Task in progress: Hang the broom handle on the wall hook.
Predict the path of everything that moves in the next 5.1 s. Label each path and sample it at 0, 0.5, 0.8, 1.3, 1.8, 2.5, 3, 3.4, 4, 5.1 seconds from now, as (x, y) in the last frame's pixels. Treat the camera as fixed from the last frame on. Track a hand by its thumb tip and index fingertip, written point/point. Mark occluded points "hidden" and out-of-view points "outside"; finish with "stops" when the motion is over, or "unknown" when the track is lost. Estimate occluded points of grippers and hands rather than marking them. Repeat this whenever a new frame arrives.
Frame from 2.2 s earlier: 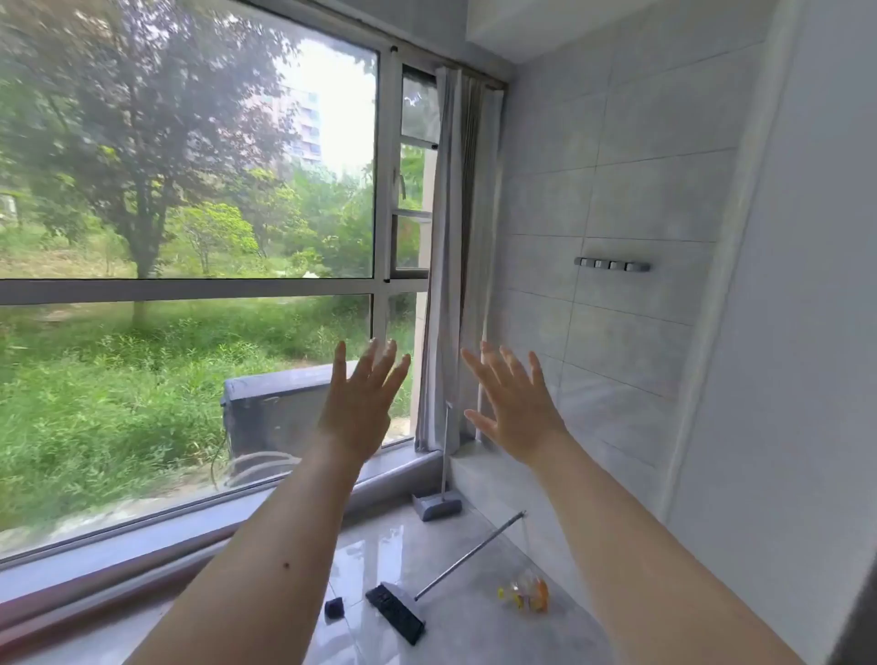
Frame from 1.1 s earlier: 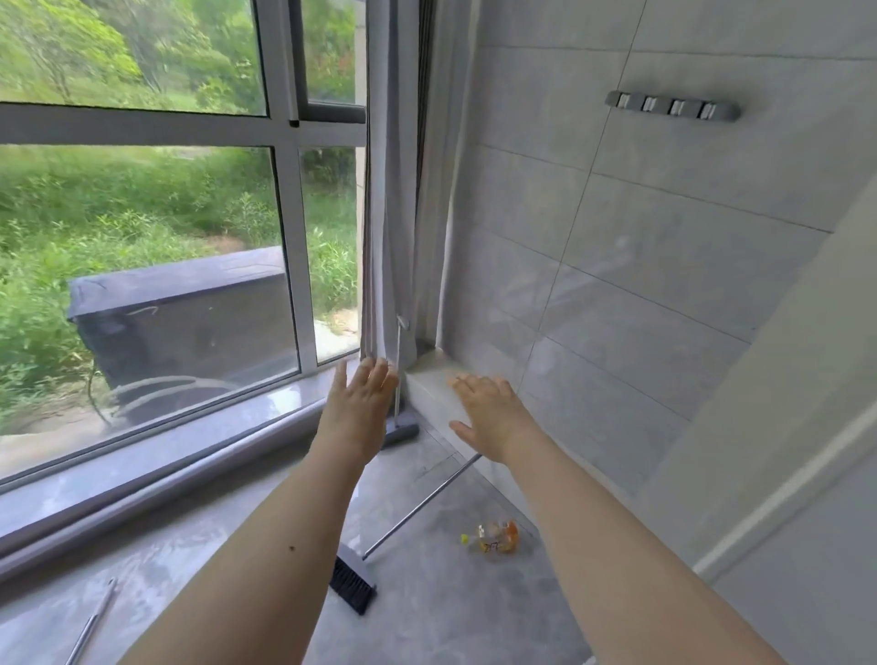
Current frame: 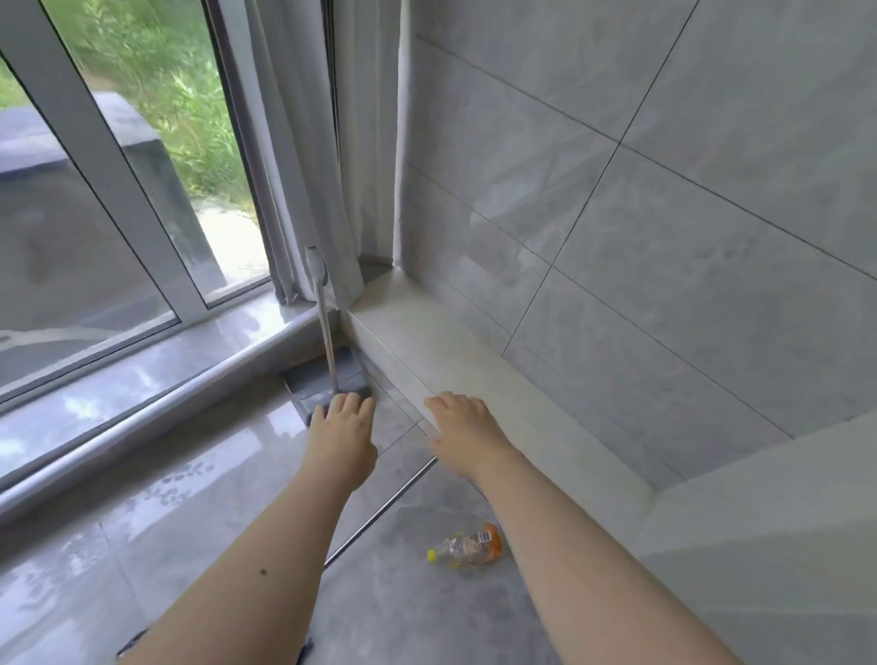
grey broom with steel handle: (354, 537) (354, 537) (354, 537) (383, 508) (384, 455) (458, 280) outside outside outside outside
left hand: (369, 434)/(371, 396) (377, 480)/(376, 455) (373, 503)/(372, 485) (378, 506)/(375, 511) (382, 463)/(377, 469) (452, 305)/(435, 311) (640, 113)/(597, 136) (861, 30)/outside outside outside
right hand: (431, 429)/(427, 400) (419, 472)/(418, 455) (407, 489)/(413, 477) (398, 491)/(401, 478) (405, 428)/(392, 418) (510, 203)/(511, 182) outside outside outside outside

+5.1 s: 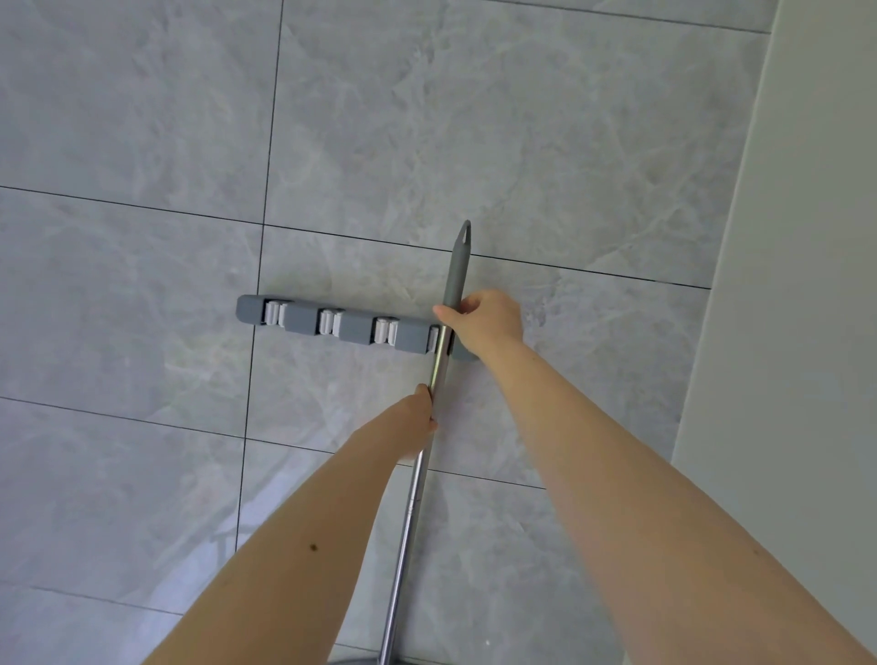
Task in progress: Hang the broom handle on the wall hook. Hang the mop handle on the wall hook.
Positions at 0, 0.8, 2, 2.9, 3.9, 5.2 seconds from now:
grey broom with steel handle: (418, 480) (419, 481) (400, 522) hidden hidden hidden
left hand: (434, 418)/(425, 413) (432, 415)/(418, 410) outside unknown
right hand: (436, 306)/(452, 328) (441, 310)/(455, 328) (48, 627)/(67, 566) unknown

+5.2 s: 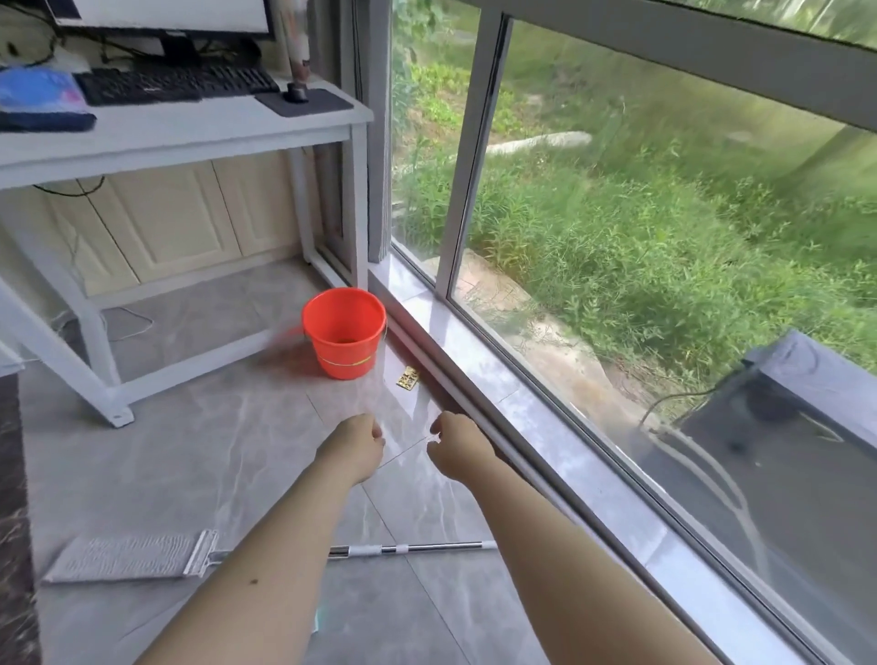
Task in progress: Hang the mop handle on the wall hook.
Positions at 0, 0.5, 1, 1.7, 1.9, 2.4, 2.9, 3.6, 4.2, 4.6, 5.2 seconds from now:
flat mop with white and steel handle: (223, 557) (223, 557) (223, 557) (223, 557) (331, 554) (334, 528) (373, 471) (827, 248) hidden hidden hidden
left hand: (375, 434)/(378, 438) (391, 459)/(395, 462) (401, 520)/(405, 519) (387, 547)/(395, 541) (389, 548)/(395, 542) (388, 514)/(394, 506) (431, 438)/(442, 445) (763, 276)/(760, 273) outside unknown
right hand: (438, 440)/(435, 426) (441, 464)/(438, 458) (433, 529)/(429, 524) (415, 548)/(423, 540) (412, 550)/(410, 553) (428, 503)/(433, 507) (473, 413)/(479, 423) outside unknown

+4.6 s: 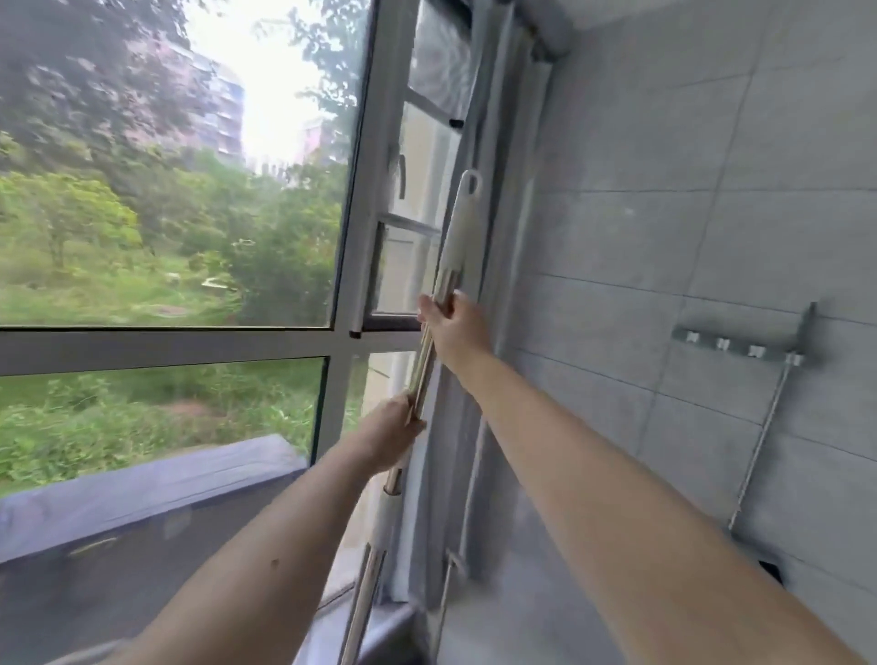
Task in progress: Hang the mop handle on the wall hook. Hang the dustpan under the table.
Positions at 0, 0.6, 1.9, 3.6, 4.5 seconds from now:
flat mop with white and steel handle: (389, 510) (656, 533) (656, 435) (648, 443) (601, 535)
left hand: (421, 421)/(412, 412) (685, 445)/(675, 444) (685, 375)/(674, 363) (665, 384)/(661, 380) (536, 425)/(527, 426)
right hand: (420, 294)/(426, 321) (690, 345)/(690, 357) (704, 314)/(706, 319) (695, 326)/(700, 329) (570, 423)/(566, 420)

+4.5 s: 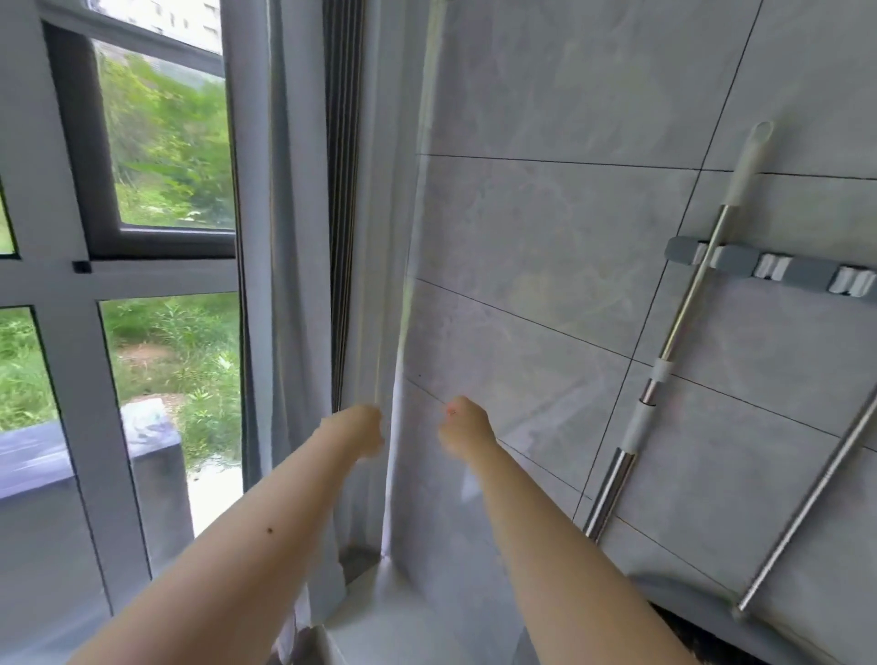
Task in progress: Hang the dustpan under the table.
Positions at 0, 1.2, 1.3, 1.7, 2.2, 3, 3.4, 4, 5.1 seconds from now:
grey long-handled dustpan: hidden (283, 635) (283, 635) (283, 630) (261, 639) outside hidden hidden hidden
left hand: (377, 435)/(370, 432) (252, 600)/(250, 589) (255, 615)/(250, 602) (283, 627)/(274, 636) (258, 646)/(256, 648) outside unknown
right hand: (450, 428)/(440, 423) (305, 585)/(298, 586) (303, 593)/(297, 589) (308, 598)/(300, 592) (276, 613)/(265, 617) outside unknown

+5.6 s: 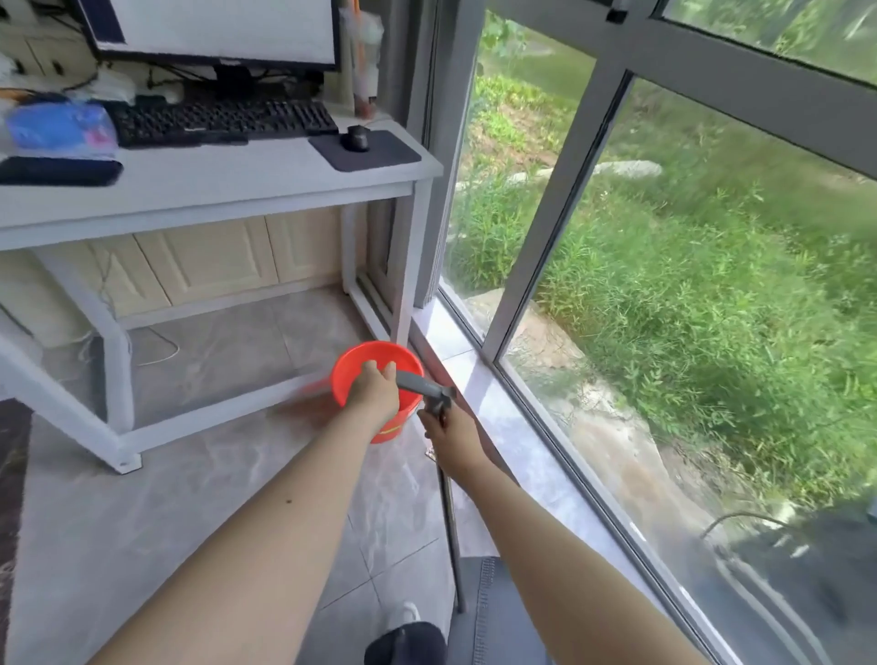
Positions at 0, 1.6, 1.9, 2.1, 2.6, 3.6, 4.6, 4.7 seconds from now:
grey long-handled dustpan: (459, 576) (411, 429) (409, 437) (409, 436) (406, 442) (126, 522) outside outside
red plastic bucket: (377, 384) (377, 384) (374, 389) (378, 386) (357, 409) (40, 528) outside outside
left hand: (389, 361)/(379, 368) (375, 408)/(348, 421) (366, 417)/(353, 427) (369, 410)/(361, 422) (351, 409)/(351, 424) (31, 537)/(54, 560) outside outside
right hand: (419, 413)/(423, 418) (393, 380)/(394, 383) (389, 386)/(393, 390) (391, 387)/(394, 389) (376, 389)/(379, 390) (10, 491)/(18, 496) outside outside

